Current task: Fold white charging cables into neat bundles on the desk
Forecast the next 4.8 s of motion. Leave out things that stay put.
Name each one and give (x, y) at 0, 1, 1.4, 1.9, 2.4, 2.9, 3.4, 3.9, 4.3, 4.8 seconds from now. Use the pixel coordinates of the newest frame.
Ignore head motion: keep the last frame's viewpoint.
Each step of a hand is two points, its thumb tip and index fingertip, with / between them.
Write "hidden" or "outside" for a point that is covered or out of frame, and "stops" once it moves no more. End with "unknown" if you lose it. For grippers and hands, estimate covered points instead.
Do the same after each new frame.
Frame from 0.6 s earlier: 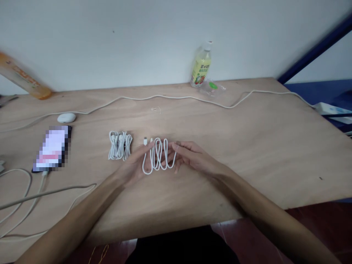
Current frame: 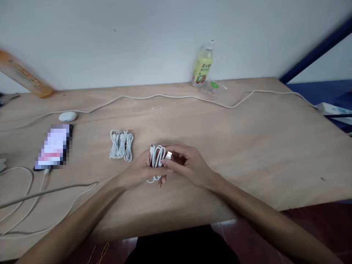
white USB charging cable: (157, 160) (167, 183) (170, 160) (171, 168) (170, 164) (169, 162) (166, 162) (171, 160) (173, 158) (171, 163)
right hand: (160, 161)/(157, 158) (157, 184)/(158, 187) (170, 153)/(171, 162) (170, 156)/(172, 170) (164, 152)/(173, 169) (166, 151)/(173, 168) (166, 154)/(171, 169) (171, 148)/(179, 164) (172, 146)/(181, 162) (169, 154)/(175, 166)

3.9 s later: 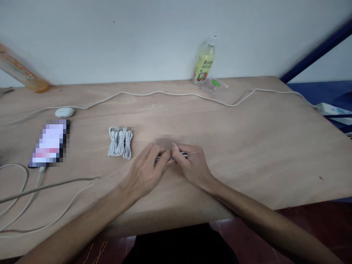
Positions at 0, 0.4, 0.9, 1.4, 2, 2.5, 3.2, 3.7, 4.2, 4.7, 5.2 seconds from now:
white USB charging cable: (171, 158) (173, 156) (171, 161) (172, 159) (171, 159) (171, 159) (171, 160) (176, 148) (174, 153) (173, 154) (170, 158)
left hand: (168, 158)/(171, 154) (168, 157)/(170, 155) (170, 160)/(172, 173) (170, 157)/(172, 151) (168, 161)/(172, 158) (171, 163)/(169, 172) (169, 152)/(170, 168) (169, 146)/(173, 145) (168, 150)/(171, 143) (170, 153)/(172, 146) (173, 161)/(174, 164)
right hand: (172, 146)/(179, 162) (172, 144)/(181, 160) (169, 151)/(175, 164) (172, 144)/(181, 163) (172, 146)/(177, 165) (173, 147)/(179, 164) (173, 144)/(183, 162) (178, 135)/(188, 152) (165, 144)/(178, 161) (167, 146)/(180, 160) (172, 146)/(175, 161)

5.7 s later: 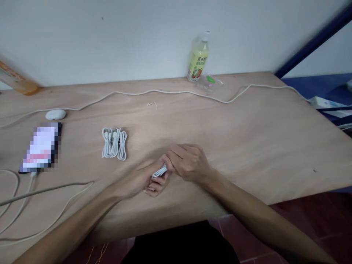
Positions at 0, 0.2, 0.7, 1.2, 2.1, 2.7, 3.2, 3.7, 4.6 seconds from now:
white USB charging cable: (162, 170) (164, 170) (164, 169) (165, 162) stops
left hand: (171, 157)/(165, 177) (173, 161)/(166, 174) (173, 159)/(162, 174) (168, 163)/(168, 165) (167, 164)/(168, 169) (167, 158)/(164, 174) stops
right hand: (162, 156)/(169, 163) (163, 154)/(169, 161) (163, 155)/(168, 161) (167, 144)/(171, 160) (166, 148)/(170, 161) stops

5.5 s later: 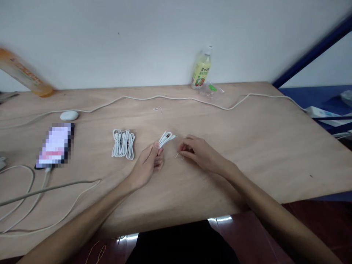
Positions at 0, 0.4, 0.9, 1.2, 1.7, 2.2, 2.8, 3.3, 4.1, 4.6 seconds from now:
white USB charging cable: (161, 144) (158, 144) (156, 143) (156, 143) (156, 144) (159, 145) (165, 147) (170, 157) (169, 156) (165, 154)
thin white twist tie: (179, 155) (177, 151) (172, 145) (166, 145) (159, 147) (157, 144) (162, 146) (168, 155) (166, 158) (163, 154)
left hand: (165, 140)/(158, 156) (162, 139)/(156, 154) (159, 137)/(156, 154) (159, 137)/(155, 156) (160, 138)/(153, 156) (163, 142)/(157, 157) (166, 145)/(160, 161) (173, 153)/(159, 169) (172, 152)/(166, 167) (165, 145)/(171, 153)
right hand: (181, 152)/(180, 154) (180, 149)/(180, 152) (178, 148)/(173, 150) (170, 150)/(167, 152) (162, 150)/(159, 150) (163, 147)/(159, 150) (163, 150)/(179, 142) (165, 158)/(175, 131) (164, 154)/(173, 150) (161, 151)/(167, 148)

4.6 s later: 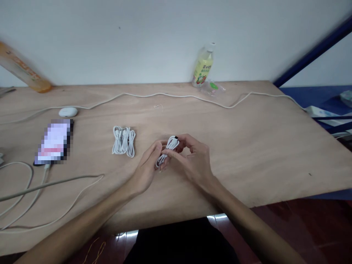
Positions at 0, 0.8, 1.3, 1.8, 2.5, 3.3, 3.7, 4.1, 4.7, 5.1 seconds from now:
white USB charging cable: (167, 151) (160, 141) (161, 144) (162, 145) (162, 144) (165, 145) (166, 144) stops
thin white twist tie: (164, 151) (163, 143) (163, 146) (164, 146) (164, 145) (167, 145) (168, 144) stops
left hand: (167, 142)/(172, 150) (164, 136)/(164, 141) (167, 139)/(166, 140) (167, 140)/(166, 141) (169, 142)/(168, 141) (169, 142)/(168, 140) (169, 144)/(169, 140) (168, 148)/(175, 143) (165, 140)/(163, 141) (169, 143)/(170, 146)
right hand: (162, 149)/(169, 145) (165, 138)/(164, 137) (162, 146)/(163, 150) (166, 144)/(165, 149) (168, 143)/(165, 148) (168, 140)/(171, 151) (167, 139)/(172, 150) (167, 142)/(170, 148) (172, 141)/(176, 150) (170, 143)/(172, 151)

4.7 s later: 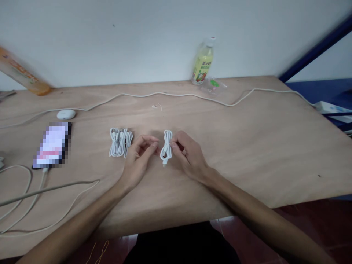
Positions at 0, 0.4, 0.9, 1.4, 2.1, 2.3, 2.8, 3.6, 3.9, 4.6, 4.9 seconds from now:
left hand: (162, 142)/(161, 143) (167, 145)/(168, 148) (167, 148)/(165, 145) (160, 149)/(168, 147) (162, 142)/(166, 145) (166, 144)/(170, 146) (167, 149)/(163, 142) (165, 145)/(165, 142) (165, 145)/(163, 136) (171, 150)/(165, 135) (169, 148)/(165, 137)
right hand: (170, 142)/(174, 152) (168, 145)/(170, 154) (168, 142)/(172, 152) (167, 140)/(172, 151) (169, 140)/(170, 150) (166, 145)/(168, 154) (166, 142)/(171, 151) (167, 139)/(170, 151) (166, 140)/(169, 150) (165, 141)/(167, 152) (164, 145)/(166, 154)

